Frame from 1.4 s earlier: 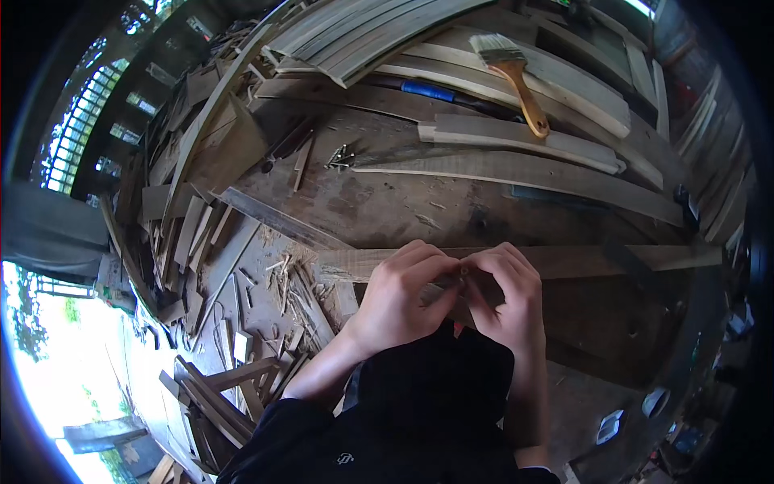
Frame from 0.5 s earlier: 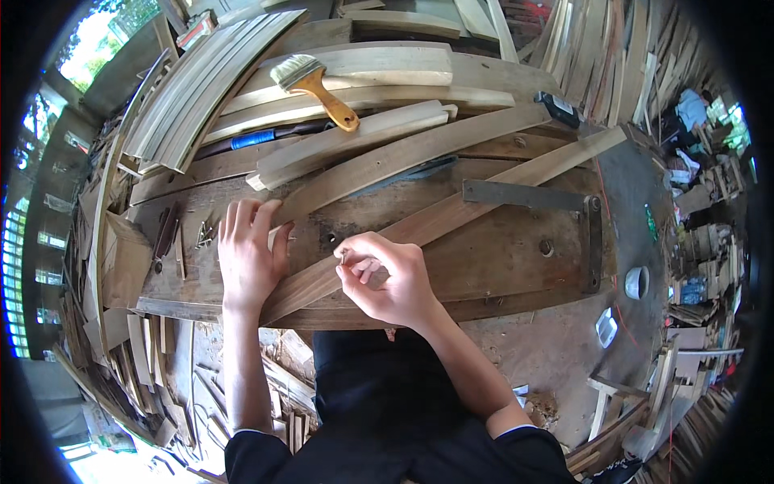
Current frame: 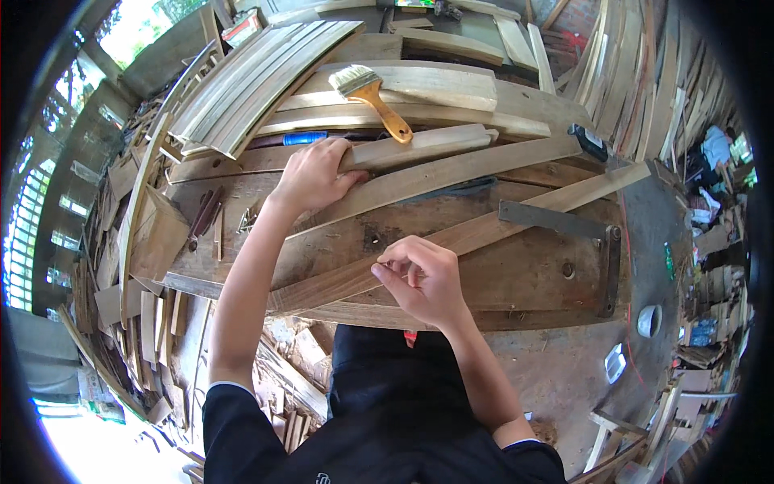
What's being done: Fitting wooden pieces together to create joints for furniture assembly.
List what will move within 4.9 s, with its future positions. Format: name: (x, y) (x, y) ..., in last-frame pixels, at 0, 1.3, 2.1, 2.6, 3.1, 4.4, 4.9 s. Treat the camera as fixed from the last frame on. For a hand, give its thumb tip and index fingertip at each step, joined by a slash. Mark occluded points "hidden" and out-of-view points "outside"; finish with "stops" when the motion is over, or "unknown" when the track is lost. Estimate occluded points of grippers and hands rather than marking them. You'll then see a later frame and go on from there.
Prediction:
short wooden rail with tenons: (411, 148) (332, 259) (332, 276) (332, 275) (325, 276) (320, 269) (332, 272)
small brass screw: (382, 263) (362, 265) hidden hidden (362, 268) stops
left hand: (364, 173)/(348, 144) (293, 348)/(265, 323) (292, 353)/(265, 327) (291, 352)/(266, 328) (286, 353)/(262, 328) (282, 360)/(256, 337) (287, 365)/(259, 341)

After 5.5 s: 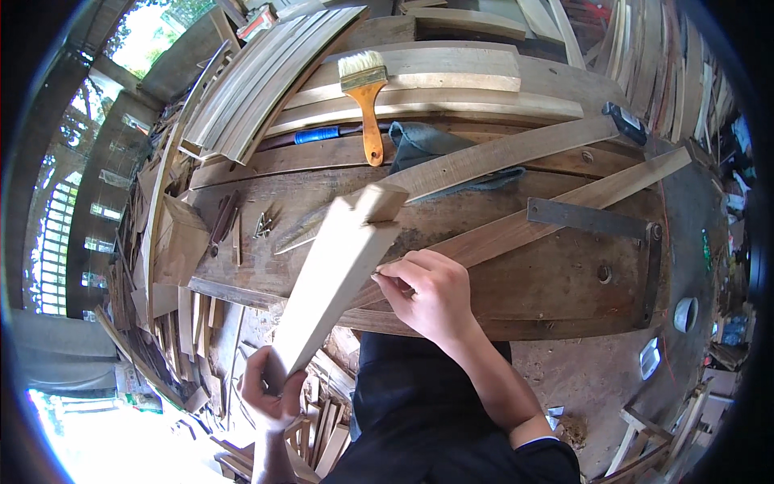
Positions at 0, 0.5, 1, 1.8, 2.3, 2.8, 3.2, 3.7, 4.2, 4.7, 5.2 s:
short wooden rail with tenons: (335, 276) (331, 280) (350, 290) (317, 277) (327, 279) (340, 294) (308, 284) (340, 294) (343, 295) (329, 281) (329, 274)
left hand: (299, 372)/(273, 352) (304, 368)/(278, 346) (315, 367)/(290, 343) (303, 372)/(275, 350) (302, 376)/(276, 351) (309, 371)/(289, 347) (300, 382)/(278, 361) (314, 378)/(291, 359) (320, 379)/(298, 360) (316, 377)/(296, 364) (315, 366)/(295, 352)

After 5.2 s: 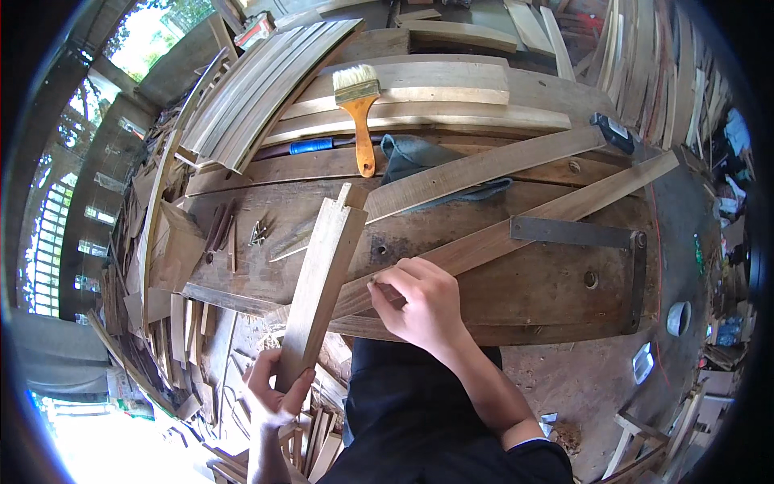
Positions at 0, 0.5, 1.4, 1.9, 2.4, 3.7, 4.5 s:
short wooden rail with tenons: (322, 282) (380, 281) hidden hidden hidden (356, 339) (388, 215)
small brass screw: (374, 282) hidden hidden hidden hidden hidden (457, 223)
left hand: (308, 371)/(288, 358) (315, 309)/(303, 274) (284, 359)/(275, 334) (286, 389)/(280, 362) (297, 363)/(296, 335) (309, 331)/(292, 295) (348, 247)/(325, 224)
right hand: (376, 284)/(383, 285) (430, 286)/(439, 281) (423, 316)/(427, 311) (483, 280)/(471, 278) unknown

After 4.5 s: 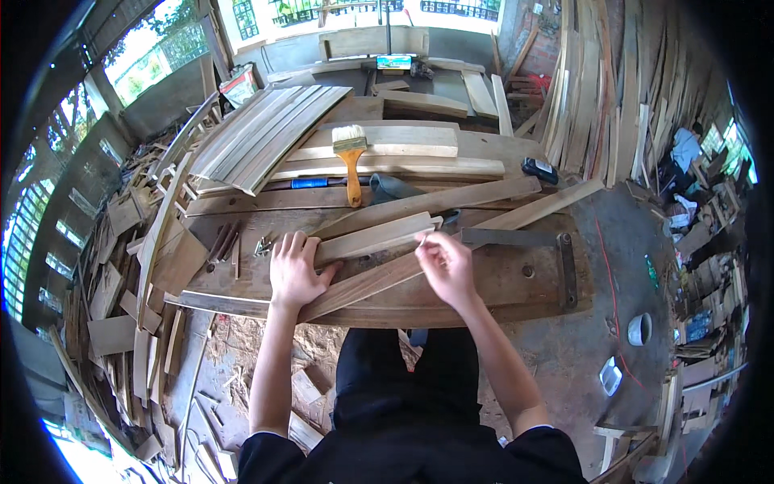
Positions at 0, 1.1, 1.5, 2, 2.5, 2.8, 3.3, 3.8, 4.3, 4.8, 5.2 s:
short wooden rail with tenons: (369, 240) (368, 252) (368, 251) (367, 252) (171, 277) (239, 327) (265, 294) (309, 266) (305, 263) (279, 272) (257, 291)
small brass screw: (423, 241) (400, 282) (399, 283) (400, 283) (404, 271) (404, 277) (412, 281) (407, 282) (408, 266) (325, 240) (303, 277)
left hand: (336, 265)/(319, 245) (332, 277)/(316, 253) (331, 277)/(316, 253) (332, 279)/(317, 255) (227, 297)/(195, 287) (247, 350)/(255, 330) (305, 333)/(289, 314) (332, 316)/(308, 315) (329, 316)/(321, 297) (288, 310)/(305, 295) (293, 319)/(295, 301)
right hand: (418, 248)/(418, 241) (399, 286)/(397, 279) (399, 286)/(396, 279) (400, 286)/(398, 279) (401, 274)/(402, 269) (400, 279)/(402, 277) (407, 282)/(410, 278) (402, 284)/(404, 279) (405, 270)/(404, 266) (324, 248)/(321, 243) (306, 282)/(302, 278)

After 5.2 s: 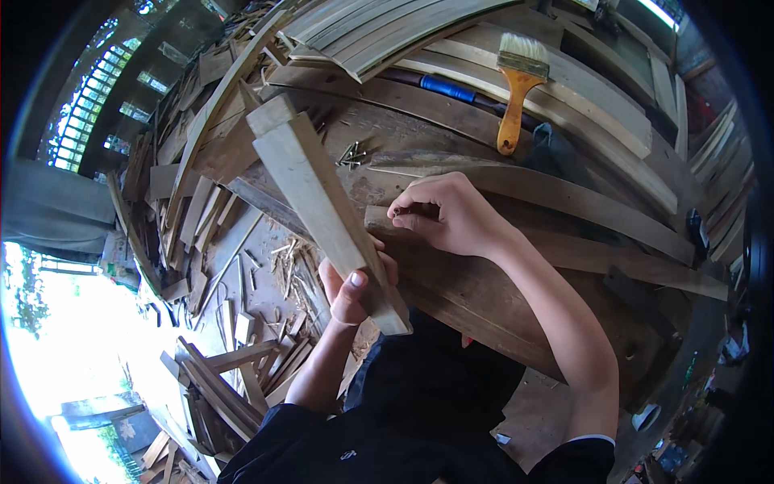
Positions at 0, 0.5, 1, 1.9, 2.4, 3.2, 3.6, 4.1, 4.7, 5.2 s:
short wooden rail with tenons: (327, 215) (336, 235) (333, 243) (316, 249) (287, 274) (322, 273) (355, 257) (369, 262) (364, 260) (343, 259)
small brass screw: (397, 213) (383, 214) (381, 214) (378, 215) (392, 221) stops
small brass screw: hidden hidden hidden hidden (338, 164) (403, 191) (435, 206) (437, 198) (434, 203) (433, 206)
left hand: (361, 278)/(375, 239) (346, 291)/(329, 286) (345, 299)/(325, 295) (328, 305)/(318, 292) (304, 310)/(304, 304) (321, 334)/(325, 312) (349, 338)/(350, 306) (366, 340)/(366, 316) (363, 333)/(361, 309) (347, 325)/(345, 294)
right hand: (399, 223)/(395, 215) (392, 220)/(399, 217) (387, 219)/(398, 215) (388, 223)/(401, 223) (355, 159)/(355, 159) (434, 152)/(413, 153) (436, 215)/(428, 204) (430, 207)/(427, 195) (432, 215)/(425, 203) (431, 217)/(424, 206)

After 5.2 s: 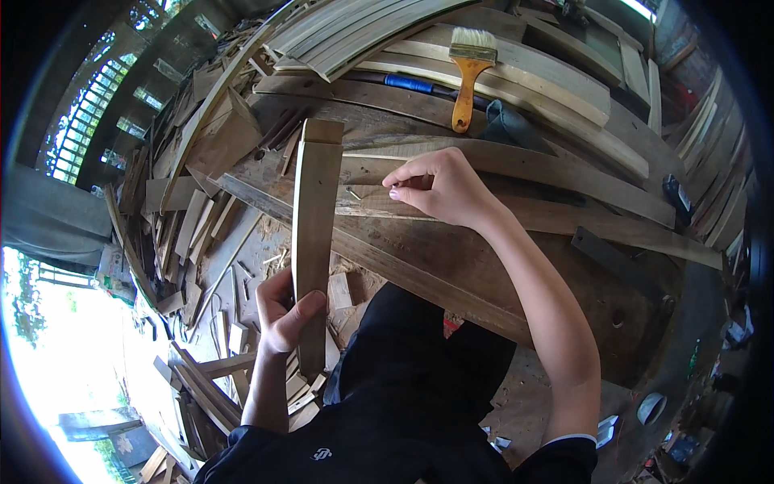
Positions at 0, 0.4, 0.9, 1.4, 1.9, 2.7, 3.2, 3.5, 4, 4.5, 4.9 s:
short wooden rail with tenons: (314, 236) (331, 233) (341, 237) (365, 233) (312, 221) (281, 249) (282, 247) (294, 248) (321, 222) (327, 228) (329, 229)
small brass screw: (395, 185) (398, 189) (392, 194) (397, 178) (402, 162) hidden hidden hidden hidden hidden hidden
small brass screw: hidden hidden hidden hidden hidden hidden hidden (332, 123) (420, 178) (411, 189) (410, 193)
left hand: (316, 296)/(318, 273) (331, 300)/(328, 284) (341, 294)/(324, 288) (370, 281)/(345, 280) (326, 274)/(303, 280) (295, 286)/(281, 292) (296, 284)/(278, 295) (305, 292)/(281, 304) (330, 288)/(325, 265) (336, 296)/(328, 265) (333, 295)/(326, 270)
right hand: (393, 194)/(387, 186) (397, 198)/(390, 184) (396, 203)/(396, 194) (405, 203)/(399, 193) (406, 166)/(408, 163) (327, 150)/(338, 151) (332, 143)/(343, 147) (327, 105)/(334, 112) (419, 167)/(418, 150) (411, 194)/(408, 185) (410, 199)/(408, 191)

